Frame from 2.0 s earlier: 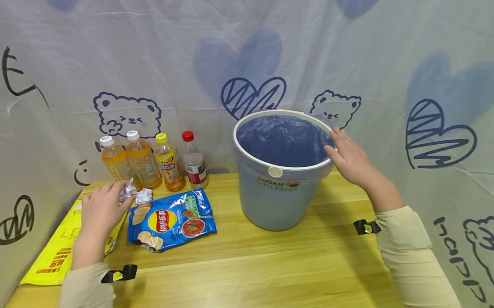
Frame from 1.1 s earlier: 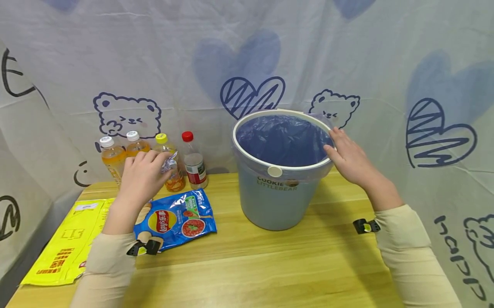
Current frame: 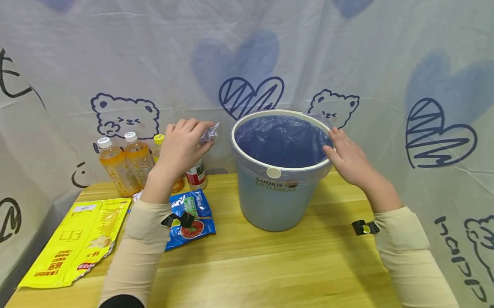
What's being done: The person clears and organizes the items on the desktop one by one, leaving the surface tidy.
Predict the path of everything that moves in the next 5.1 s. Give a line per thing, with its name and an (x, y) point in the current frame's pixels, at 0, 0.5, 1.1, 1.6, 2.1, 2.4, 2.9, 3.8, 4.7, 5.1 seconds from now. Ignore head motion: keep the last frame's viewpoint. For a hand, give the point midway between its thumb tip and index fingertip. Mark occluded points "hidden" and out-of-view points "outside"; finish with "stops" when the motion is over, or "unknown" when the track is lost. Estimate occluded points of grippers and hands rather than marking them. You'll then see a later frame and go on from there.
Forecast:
small crumpled paper ball: (211, 133) (226, 127) (244, 128) (250, 129) hidden hidden hidden hidden hidden hidden
left hand: (213, 135) (228, 129) (247, 129) (253, 130) (253, 131) (253, 132) (249, 132) (207, 142) (167, 164) (158, 172)

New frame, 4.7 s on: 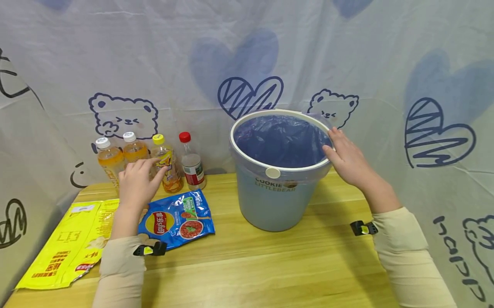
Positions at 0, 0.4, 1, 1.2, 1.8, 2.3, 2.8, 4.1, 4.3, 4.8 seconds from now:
round crumpled white paper ball: (141, 197) (141, 197) (141, 197) (141, 197) (143, 197) (142, 197) (143, 197) (149, 183) (152, 179) (162, 167)
left hand: (166, 164) (157, 172) (149, 182) (149, 183) (146, 190) (146, 192) (148, 193) (154, 179) (156, 176) (169, 162)

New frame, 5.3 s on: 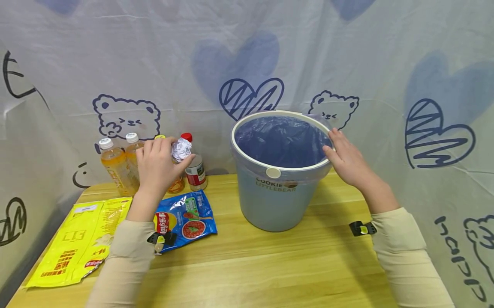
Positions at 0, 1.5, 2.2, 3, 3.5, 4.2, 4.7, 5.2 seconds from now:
round crumpled white paper ball: (181, 150) (232, 124) (243, 126) hidden hidden hidden hidden hidden
left hand: (187, 148) (234, 125) (244, 127) (244, 132) (237, 137) (225, 146) (212, 161) (195, 179)

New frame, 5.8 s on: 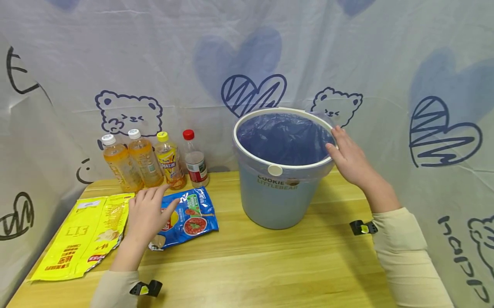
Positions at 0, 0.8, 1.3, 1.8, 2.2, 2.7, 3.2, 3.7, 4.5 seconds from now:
blue Lay's chip bag: (175, 218) (175, 218) (173, 218) (174, 221) (175, 221) (174, 219) (175, 216) (173, 217) (175, 196)
left hand: (176, 191) (154, 205) (150, 211) (152, 211) (150, 211) (148, 203) (151, 193) (162, 182) (174, 164)

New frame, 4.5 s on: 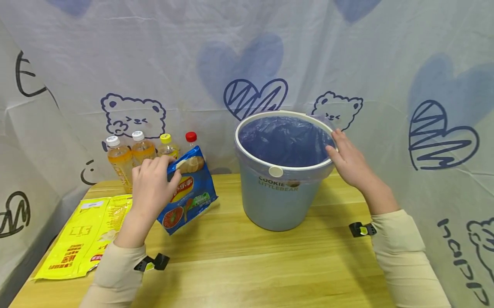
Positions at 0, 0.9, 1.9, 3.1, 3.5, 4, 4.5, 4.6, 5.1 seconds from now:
blue Lay's chip bag: (186, 190) (188, 169) (182, 139) (215, 133) (235, 137) (250, 145) (257, 146) (258, 146) (261, 158)
left hand: (177, 165) (175, 151) (147, 130) (187, 133) (204, 135) (214, 135) (220, 143) (221, 145) (226, 150)

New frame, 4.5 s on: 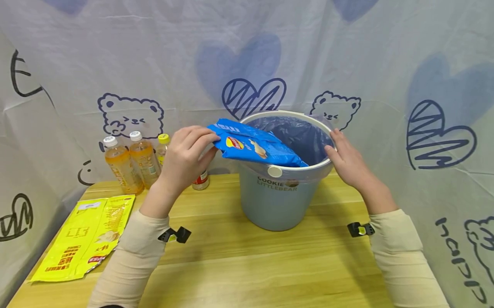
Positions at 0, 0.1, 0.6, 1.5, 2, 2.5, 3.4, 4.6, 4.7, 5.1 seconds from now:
blue Lay's chip bag: (255, 145) (257, 145) (260, 158) hidden hidden hidden hidden hidden hidden hidden
left hand: (219, 143) (220, 144) (224, 149) (213, 165) (203, 174) (179, 180) (128, 187) (67, 241) (67, 243) (68, 255)

